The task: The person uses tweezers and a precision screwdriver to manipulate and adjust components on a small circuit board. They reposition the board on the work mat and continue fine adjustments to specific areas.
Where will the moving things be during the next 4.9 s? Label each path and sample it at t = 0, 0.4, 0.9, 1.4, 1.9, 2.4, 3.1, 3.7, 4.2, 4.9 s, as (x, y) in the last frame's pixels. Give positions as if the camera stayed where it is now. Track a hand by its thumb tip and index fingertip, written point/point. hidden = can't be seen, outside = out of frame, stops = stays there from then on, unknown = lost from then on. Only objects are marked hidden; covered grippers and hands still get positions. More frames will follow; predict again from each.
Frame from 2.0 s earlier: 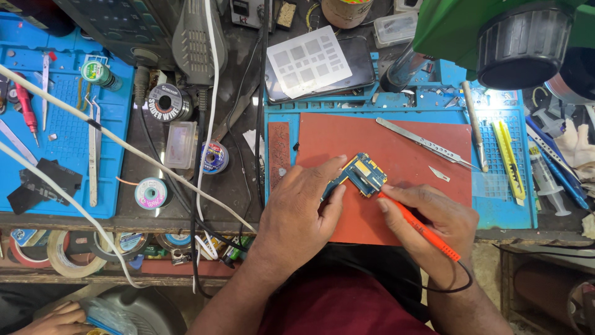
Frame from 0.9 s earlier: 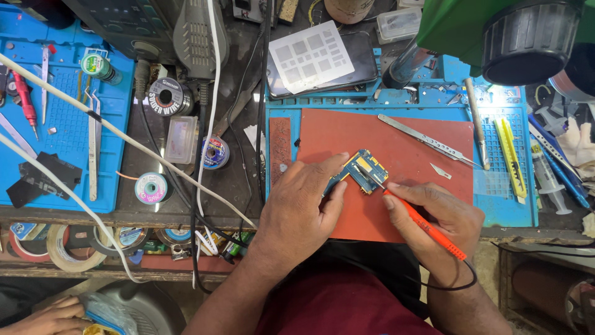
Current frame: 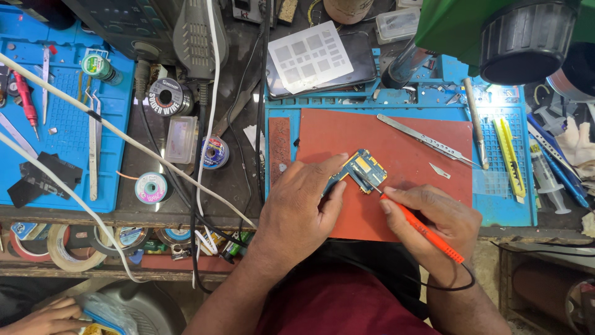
orange-handled probe with black cord: (421, 227) (422, 228) (426, 226) (424, 230) (429, 228) (427, 232) (431, 232) (431, 231) (430, 232) (437, 231)
right hand: (388, 201)/(392, 187) (389, 202)/(394, 188) (391, 203)/(395, 188) (392, 205)/(395, 190) (393, 205)/(397, 191) (394, 205)/(398, 192) (395, 206)/(399, 193) (395, 207)/(399, 192) (396, 205)/(400, 193) (400, 209)/(404, 194)

